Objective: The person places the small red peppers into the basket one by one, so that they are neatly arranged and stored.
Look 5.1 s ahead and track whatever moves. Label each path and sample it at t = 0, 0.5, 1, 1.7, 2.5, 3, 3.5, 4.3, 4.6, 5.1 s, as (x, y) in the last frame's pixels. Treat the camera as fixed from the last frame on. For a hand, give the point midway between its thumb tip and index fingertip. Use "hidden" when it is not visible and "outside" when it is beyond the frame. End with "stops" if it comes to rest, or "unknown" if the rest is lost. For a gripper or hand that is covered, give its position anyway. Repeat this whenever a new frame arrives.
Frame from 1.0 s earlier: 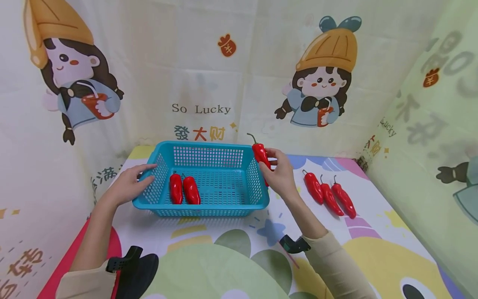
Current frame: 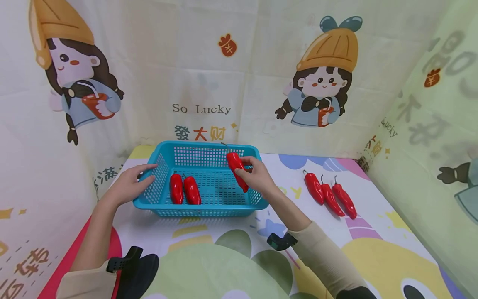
small red pepper: (238, 169) (226, 176) (221, 177) (211, 178) (206, 182) (203, 188) stops
right hand: (237, 166) (224, 172) (218, 170) (207, 171) (202, 178) (204, 185) (203, 185) (203, 181) (205, 171) (216, 165)

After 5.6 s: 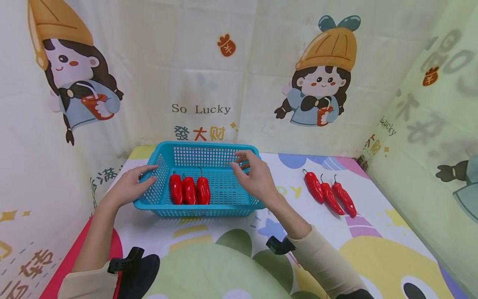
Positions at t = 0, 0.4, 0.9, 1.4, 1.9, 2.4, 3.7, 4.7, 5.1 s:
right hand: (233, 160) (251, 156) (270, 159) (281, 162) (284, 164) (294, 168) (315, 181) (315, 183) (312, 186)

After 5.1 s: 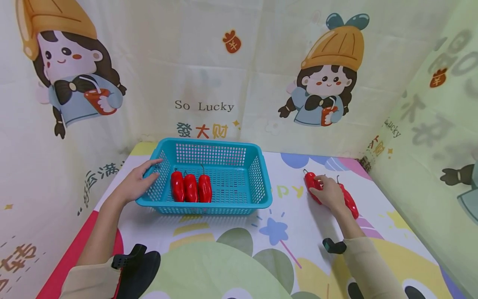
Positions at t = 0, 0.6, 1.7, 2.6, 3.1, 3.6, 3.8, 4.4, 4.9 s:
small red pepper: (313, 187) (312, 187) (305, 170) (291, 159) (277, 155) (262, 152) (256, 153) (238, 162) (227, 171)
right hand: (315, 186) (313, 186) (306, 171) (291, 159) (277, 155) (262, 152) (255, 153) (237, 160) (226, 170)

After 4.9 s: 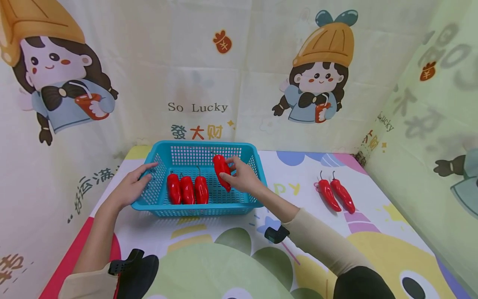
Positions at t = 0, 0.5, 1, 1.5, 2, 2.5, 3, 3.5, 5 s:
small red pepper: (223, 171) (219, 178) (217, 183) (214, 189) stops
right hand: (222, 170) (218, 177) (215, 183) (214, 189) (217, 176) (220, 161) (232, 158) (252, 156) (284, 166)

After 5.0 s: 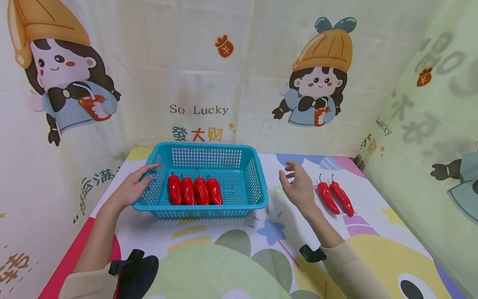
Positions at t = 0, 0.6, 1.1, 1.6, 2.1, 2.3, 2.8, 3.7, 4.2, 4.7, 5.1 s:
small red pepper: (328, 198) (328, 198) (328, 198) (328, 198) (328, 198) (325, 191) (326, 192) (326, 192) (323, 186) (316, 180) (310, 176)
right hand: (284, 168) (298, 172) (311, 175) (320, 179) (325, 186) (325, 188) (327, 193) (327, 192) (322, 185) (316, 180) (310, 175)

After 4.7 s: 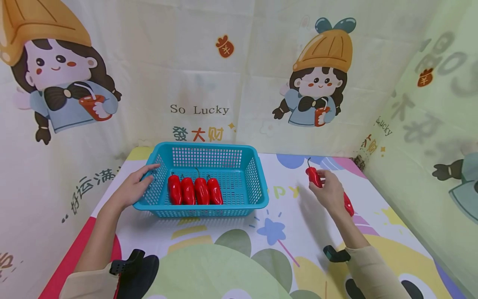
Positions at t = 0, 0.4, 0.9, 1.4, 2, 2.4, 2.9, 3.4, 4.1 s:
small red pepper: (315, 179) (309, 174) (302, 170) (295, 168) (287, 165) (279, 163) (268, 160) (257, 159) (246, 162)
right hand: (316, 179) (310, 175) (303, 170) (295, 169) (286, 166) (279, 163) (268, 160) (255, 159) (243, 162)

